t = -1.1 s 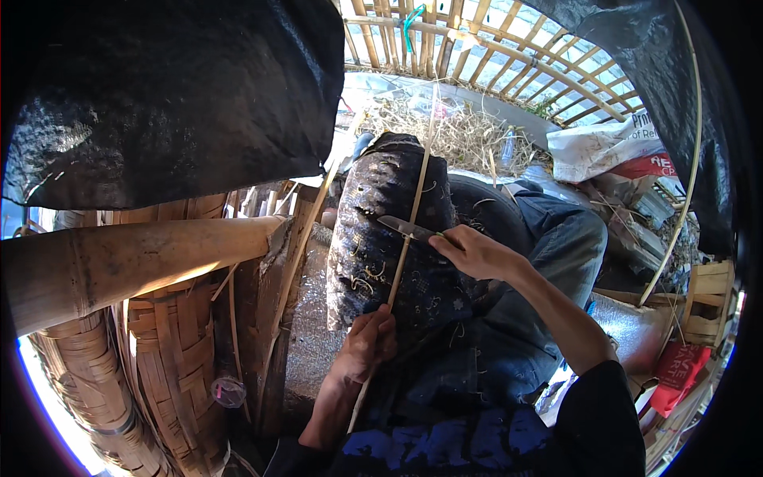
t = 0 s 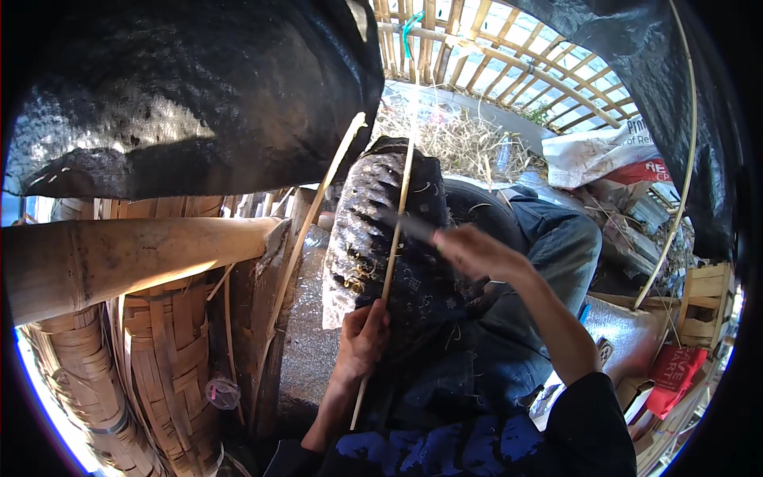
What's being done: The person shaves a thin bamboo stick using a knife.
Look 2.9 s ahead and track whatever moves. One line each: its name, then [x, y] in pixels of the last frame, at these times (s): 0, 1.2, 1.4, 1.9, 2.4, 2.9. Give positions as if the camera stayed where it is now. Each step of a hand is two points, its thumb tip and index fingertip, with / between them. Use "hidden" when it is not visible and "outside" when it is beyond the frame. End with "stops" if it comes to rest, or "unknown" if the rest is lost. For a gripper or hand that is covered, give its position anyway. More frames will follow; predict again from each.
thin bamboo stick: [395, 244] [403, 246] [396, 242] [398, 249] [385, 238] [374, 248]
metal-bladed knife: [423, 230] [442, 186] [425, 223] [425, 200] [416, 205] [404, 200]
left hand: [380, 300]/[386, 326] [385, 307]/[386, 335] [380, 304]/[384, 330] [384, 306]/[388, 332] [377, 293]/[383, 318] [363, 309]/[368, 333]
right hand: [437, 236]/[454, 266] [449, 188]/[458, 210] [433, 227]/[448, 245] [430, 204]/[443, 221] [425, 209]/[439, 233] [410, 202]/[429, 216]

